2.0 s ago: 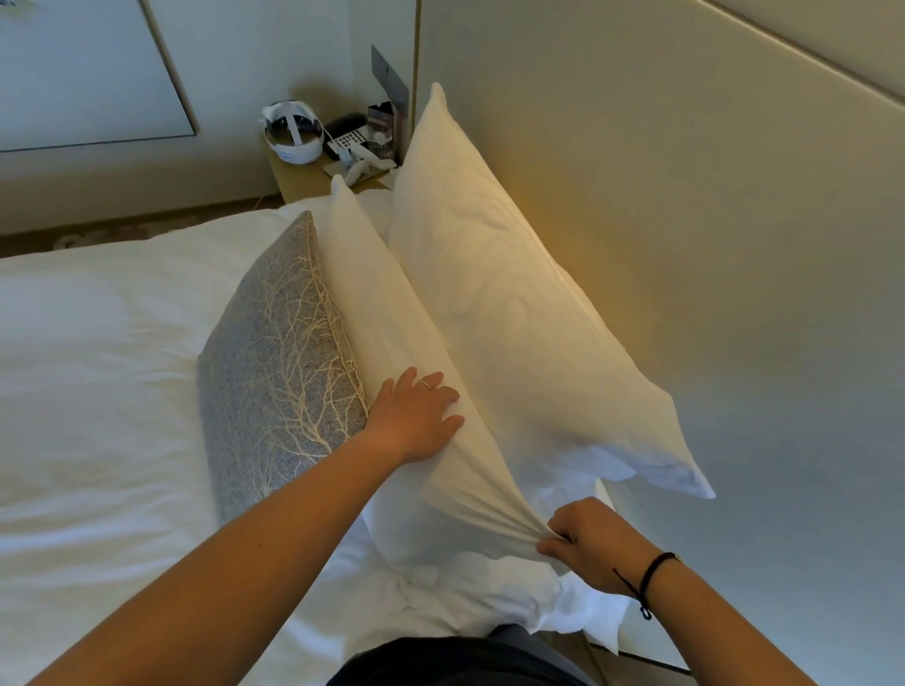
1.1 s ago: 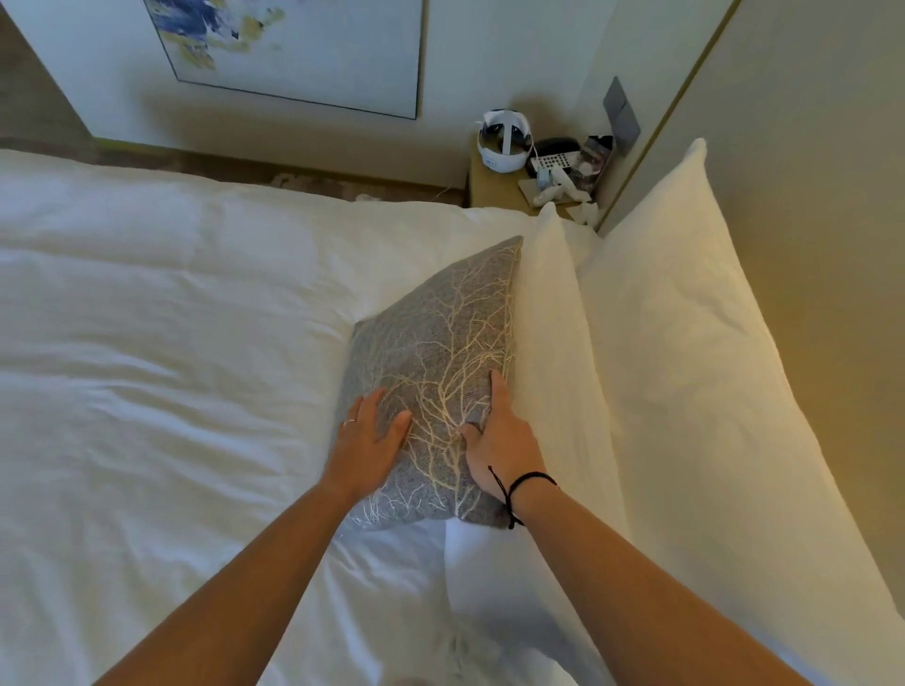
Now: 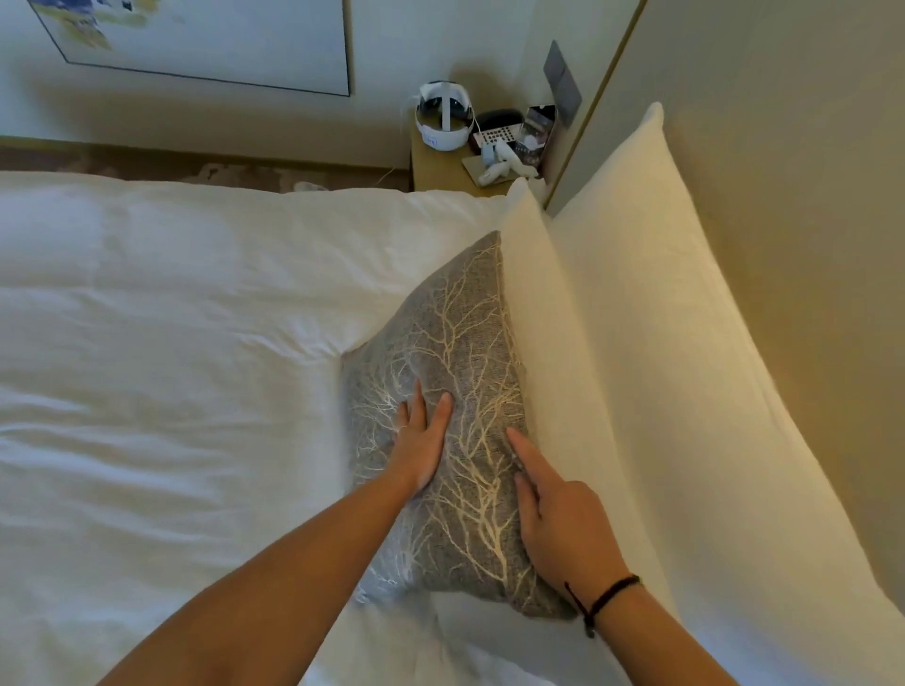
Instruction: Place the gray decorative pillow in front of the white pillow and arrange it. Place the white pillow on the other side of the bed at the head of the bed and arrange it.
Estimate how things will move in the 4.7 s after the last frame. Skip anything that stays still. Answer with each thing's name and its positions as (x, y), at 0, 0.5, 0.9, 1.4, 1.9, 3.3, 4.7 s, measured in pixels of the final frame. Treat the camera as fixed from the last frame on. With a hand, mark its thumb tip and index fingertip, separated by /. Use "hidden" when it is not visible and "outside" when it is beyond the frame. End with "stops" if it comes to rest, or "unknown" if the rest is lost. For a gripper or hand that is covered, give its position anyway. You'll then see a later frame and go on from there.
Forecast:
gray branch-patterned pillow: (445, 431) (438, 435) (442, 437) (449, 453) (514, 519) hidden hidden
small white pillow: (568, 417) (568, 417) (566, 472) (573, 518) (624, 539) hidden hidden
left hand: (451, 395)/(417, 376) (483, 426)/(431, 383) (552, 483)/(488, 404) (563, 509)/(504, 424) (639, 662)/(557, 555) unknown
right hand: (516, 474)/(507, 423) (546, 510)/(555, 449) outside/(648, 649) outside outside unknown

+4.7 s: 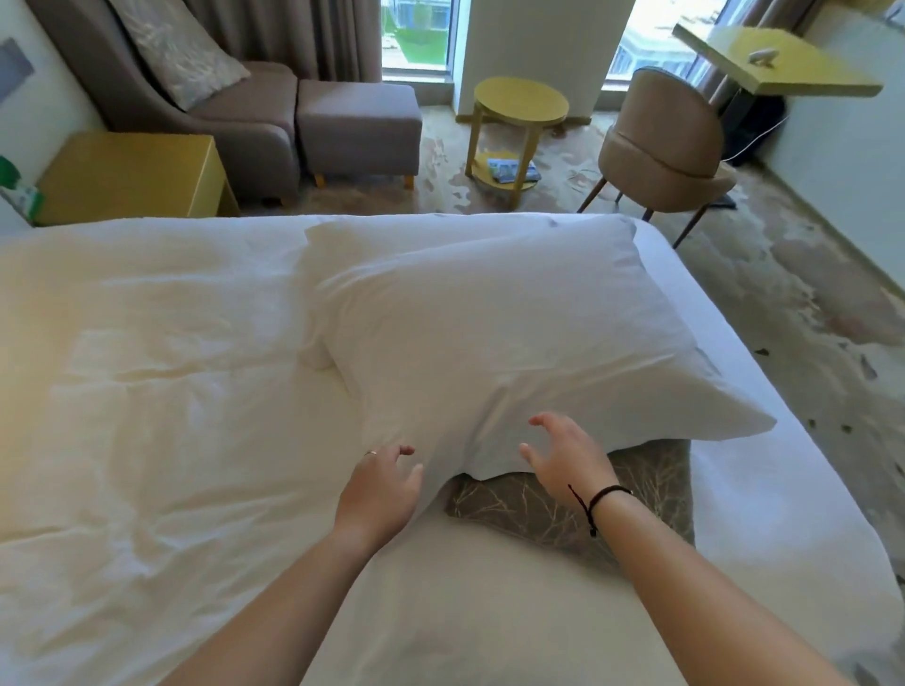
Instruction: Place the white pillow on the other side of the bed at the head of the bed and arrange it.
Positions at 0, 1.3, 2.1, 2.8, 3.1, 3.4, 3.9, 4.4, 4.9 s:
large white pillow: (516, 339) (542, 340) (379, 505) (377, 484) (365, 475) (365, 476) (229, 455) (29, 557) outside
left hand: (418, 466)/(413, 451) (454, 404)/(451, 411) (271, 655)/(239, 541) (268, 530)/(232, 456) (263, 546)/(252, 509) (228, 554)/(245, 548) outside outside outside
right hand: (521, 443)/(530, 417) (555, 386)/(560, 397) (361, 462)/(364, 480) (399, 551)/(378, 466) (426, 460)/(413, 452) (416, 473)/(411, 483) (145, 377)/(167, 391) outside outside

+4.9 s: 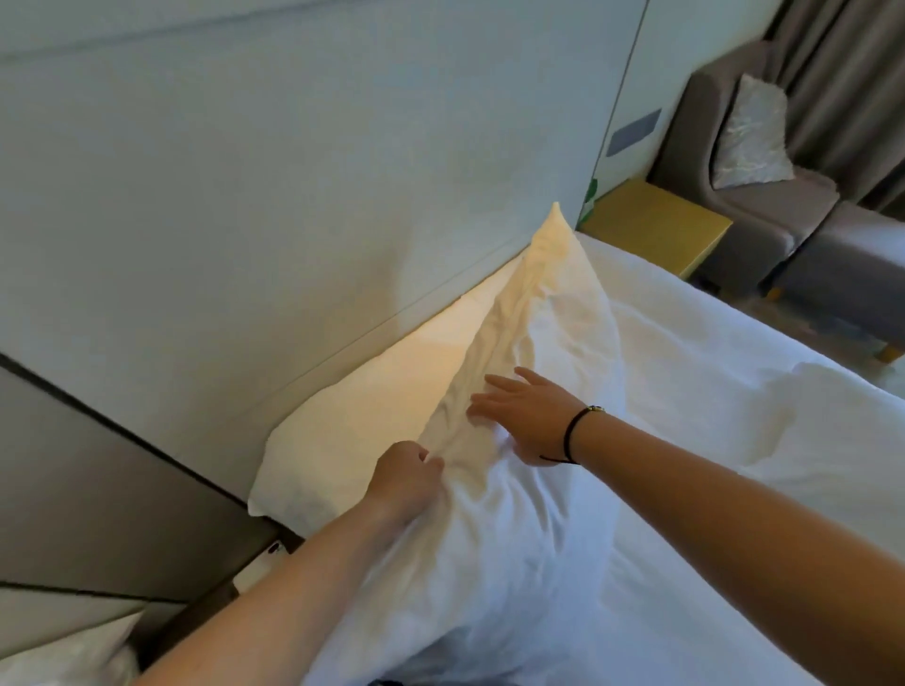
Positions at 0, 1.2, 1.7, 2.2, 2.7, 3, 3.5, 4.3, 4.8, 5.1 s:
large white pillow: (502, 488) (487, 453) (484, 340) (489, 305) (477, 311) (464, 307) (453, 294) stops
small white pillow: (841, 446) (841, 446) (841, 446) (841, 446) (841, 446) (841, 446) (841, 446) (861, 486) (782, 461) (691, 455)
left hand: (434, 462)/(436, 478) (449, 375)/(420, 401) (401, 167)/(364, 172) (379, 280)/(357, 286) (354, 260)/(333, 273) (455, 295)/(447, 267) (609, 460)/(608, 435) (632, 495)/(640, 467) (623, 454)/(628, 435) (610, 427)/(616, 414)
right hand: (514, 432)/(470, 411) (574, 345)/(566, 347) (522, 152)/(519, 150) (434, 287)/(475, 278) (431, 295)/(470, 280) (488, 360)/(522, 342) (702, 524)/(732, 514) (787, 496)/(786, 496) (673, 497)/(678, 504) (537, 489)/(546, 501)

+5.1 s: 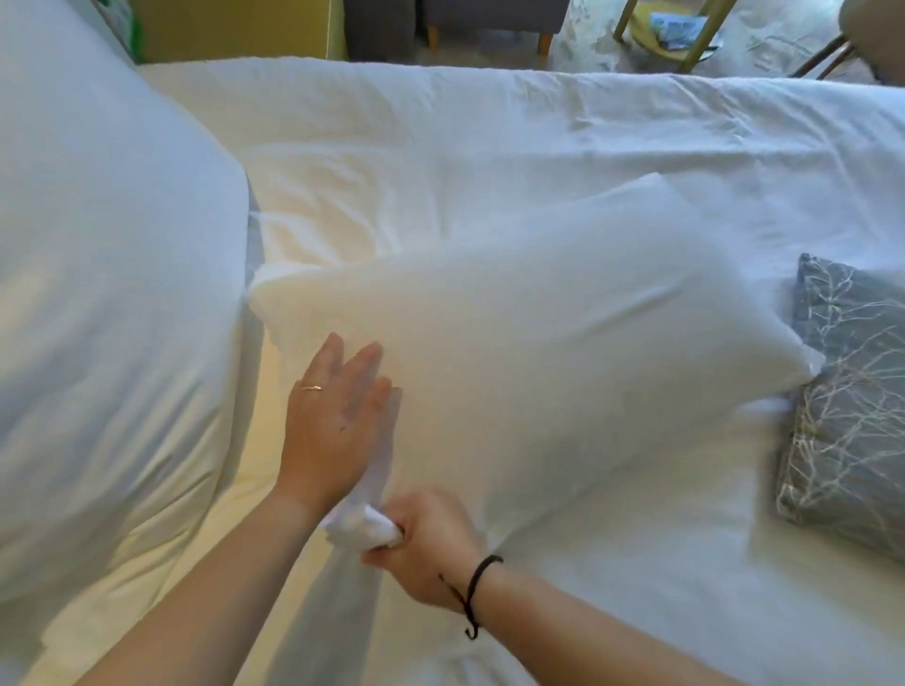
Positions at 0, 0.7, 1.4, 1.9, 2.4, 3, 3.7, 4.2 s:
small white pillow: (523, 361) (520, 401) (544, 418) (566, 462) (572, 471) (489, 365) (286, 305) (280, 302)
left hand: (382, 377)/(378, 340) (385, 345)/(351, 354) (377, 398)/(314, 425) (389, 569)/(315, 619) (422, 629)/(374, 582) (168, 656)/outside (38, 597)/(33, 593) outside
right hand: (366, 551)/(389, 563) (451, 337)/(463, 305) (513, 407)/(516, 385) (522, 443)/(497, 351) (629, 387)/(683, 385) (595, 94)/(654, 146) (33, 521)/(140, 350) (186, 501)/(226, 380)

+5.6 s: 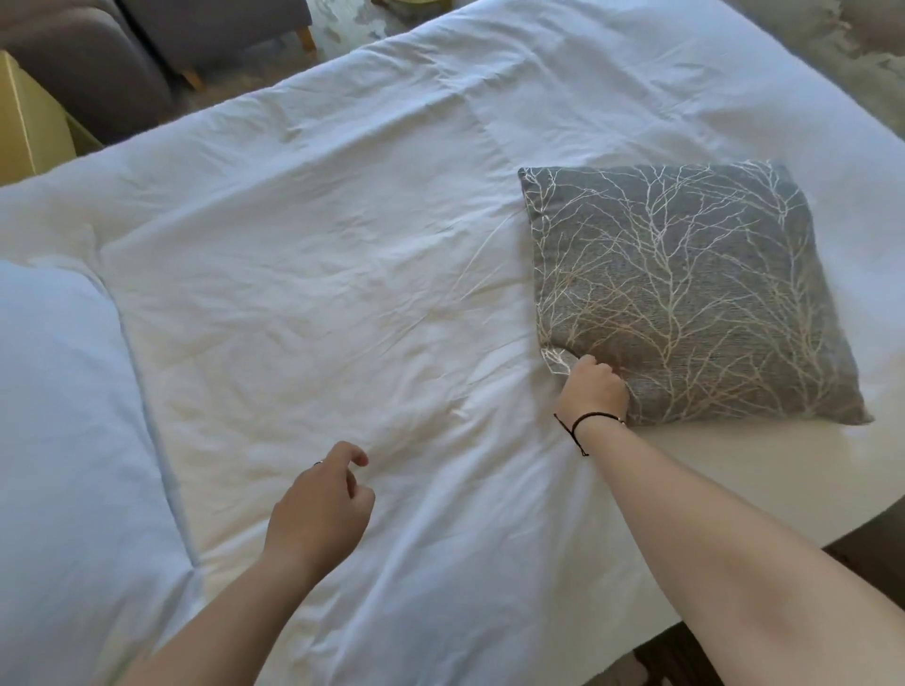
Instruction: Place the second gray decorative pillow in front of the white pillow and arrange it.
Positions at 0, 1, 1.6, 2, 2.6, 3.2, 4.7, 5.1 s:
gray branch-patterned pillow: (679, 290) (333, 480) (312, 462) outside outside outside stops
left hand: (358, 486)/(365, 464) (185, 580)/(200, 555) (13, 626)/outside outside outside outside unknown
right hand: (579, 383)/(590, 370) (171, 573)/(195, 535) (100, 382)/(120, 392) outside outside outside outside outside

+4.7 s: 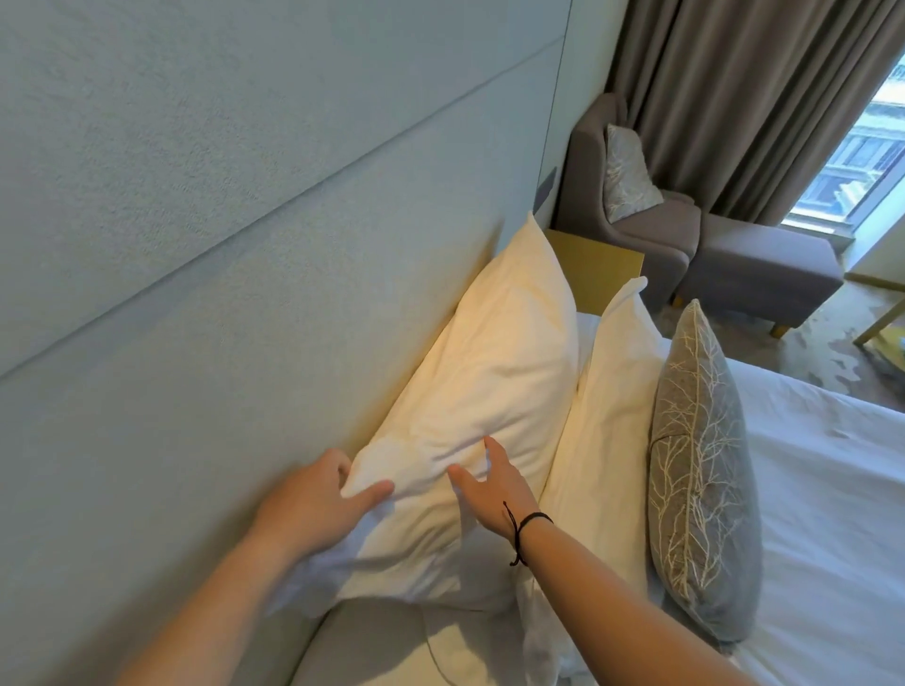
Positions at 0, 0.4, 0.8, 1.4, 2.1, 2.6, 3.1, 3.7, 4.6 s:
large white pillow: (460, 431) (461, 431) (479, 411) (479, 394) (498, 383) (484, 392) (468, 427) (473, 429) (455, 440)
left hand: (391, 481)/(348, 488) (437, 408)/(405, 404) (470, 341)/(463, 321) (470, 299)/(461, 295) (480, 266)/(484, 265) (457, 414)/(420, 390) (364, 482)/(332, 514) (393, 437)/(349, 463) (300, 509)/(301, 514)
right hand: (451, 461)/(490, 434) (479, 425)/(517, 413) (520, 392)/(553, 383) (514, 381)/(544, 373) (513, 401)/(544, 390) (505, 407)/(534, 394) (471, 471)/(509, 446) (458, 482)/(491, 460) (452, 465)/(466, 424)

